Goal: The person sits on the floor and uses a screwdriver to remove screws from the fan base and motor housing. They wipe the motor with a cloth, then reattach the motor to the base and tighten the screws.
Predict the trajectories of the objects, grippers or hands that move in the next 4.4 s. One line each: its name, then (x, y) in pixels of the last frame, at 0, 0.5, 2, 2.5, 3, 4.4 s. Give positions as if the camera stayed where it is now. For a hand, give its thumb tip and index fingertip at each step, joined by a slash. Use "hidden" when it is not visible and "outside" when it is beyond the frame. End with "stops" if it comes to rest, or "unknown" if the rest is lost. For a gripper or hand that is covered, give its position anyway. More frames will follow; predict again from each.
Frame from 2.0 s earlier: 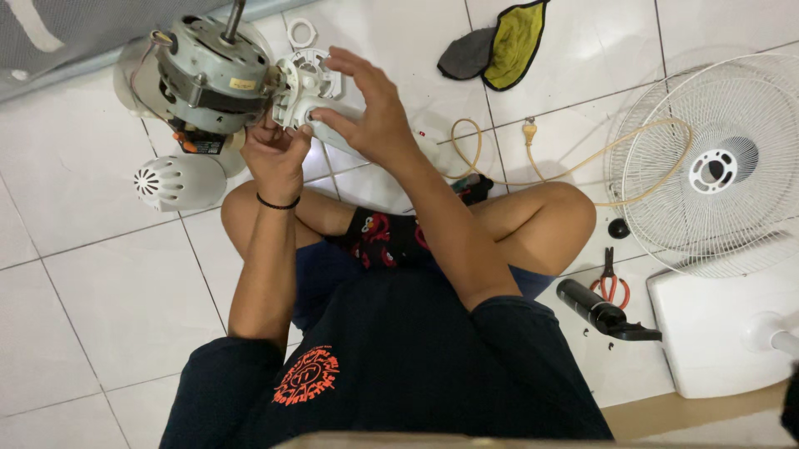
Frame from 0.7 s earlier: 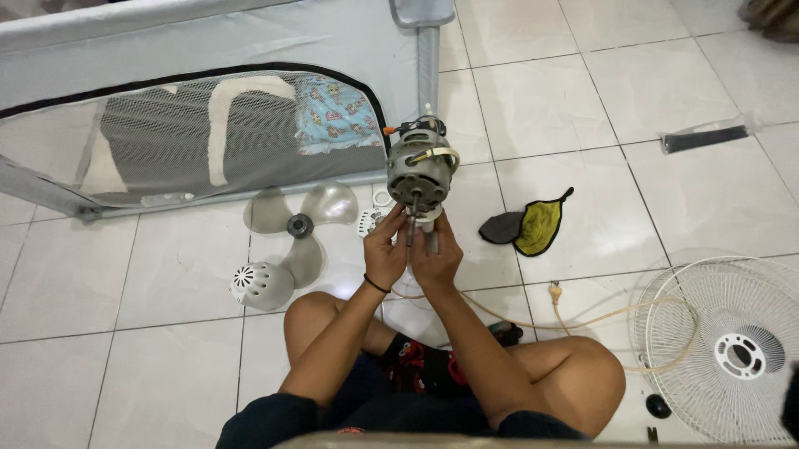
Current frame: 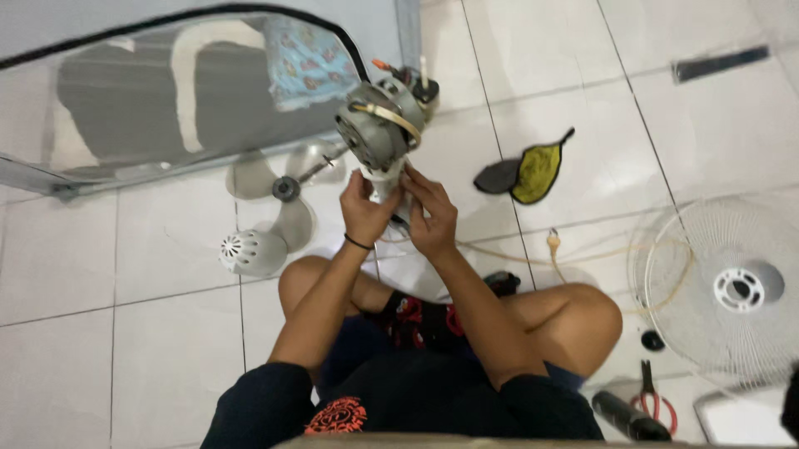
fan motor with white neck: (381, 125) (334, 156) (334, 152) (347, 153) (358, 153) (370, 153)
teal-handled screwdriver: hidden (467, 295) (440, 234) (448, 236) (456, 236) (460, 236)
left hand: (398, 186)/(378, 179) (381, 200)/(355, 176) (385, 207)/(364, 188) (392, 208)/(370, 185) (398, 208)/(377, 186) (404, 207)/(383, 187)
right hand: (416, 196)/(405, 176) (480, 282)/(473, 275) (447, 249)/(452, 226) (456, 251)/(458, 226) (467, 253)/(459, 232) (455, 264)/(485, 229)

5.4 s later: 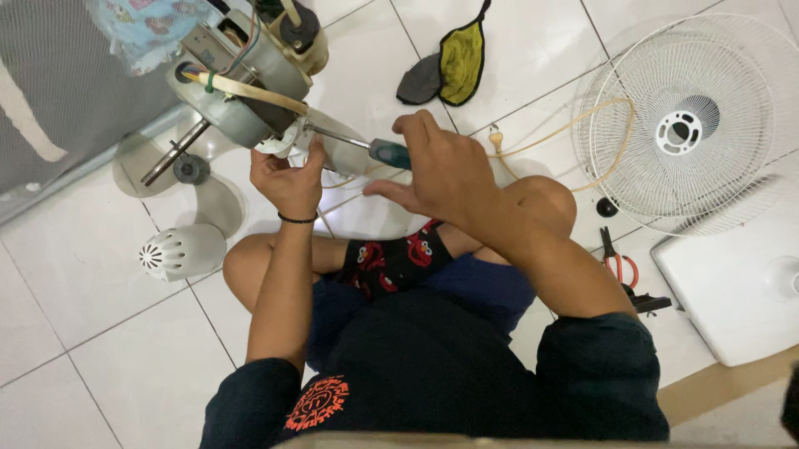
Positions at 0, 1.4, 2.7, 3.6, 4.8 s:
teal-handled screwdriver: (375, 148) (394, 150) (397, 156) (400, 149) (410, 153)
right hand: (381, 175)/(405, 139) (386, 180)/(402, 143) (385, 168)/(402, 148) (403, 166)/(375, 147) (393, 175)/(378, 135)

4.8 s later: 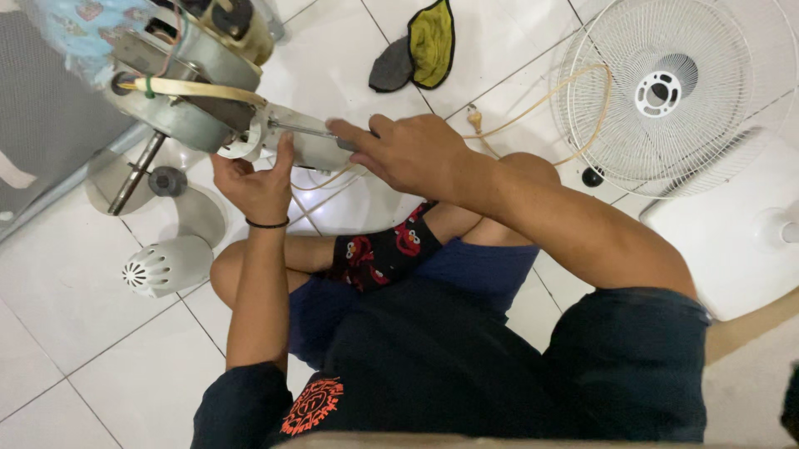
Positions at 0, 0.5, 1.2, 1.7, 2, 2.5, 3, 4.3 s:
fan motor with white neck: (194, 81) (157, 96) (175, 107) (179, 97) (183, 82) (183, 80) (190, 94) (164, 100)
teal-handled screwdriver: (337, 137) (425, 111) (425, 120) stops
yellow and gray cloth: (418, 52) (418, 52) (417, 40) (344, 41) (255, 112) (270, 157) (294, 140) (421, 69)
left hand: (290, 134)/(239, 122) (275, 142)/(223, 107) (256, 138)/(241, 121) (236, 155)/(222, 111) (230, 143)/(211, 105) (237, 135)/(213, 109) (240, 140)/(235, 122) (262, 134)/(231, 93)
right hand: (349, 163)/(328, 123) (430, 126)/(432, 108) (423, 67)/(462, 52) (342, 105)/(345, 94) (265, 128)/(251, 108) (265, 120)/(256, 113) (280, 139)/(272, 130) (414, 161)/(409, 159)

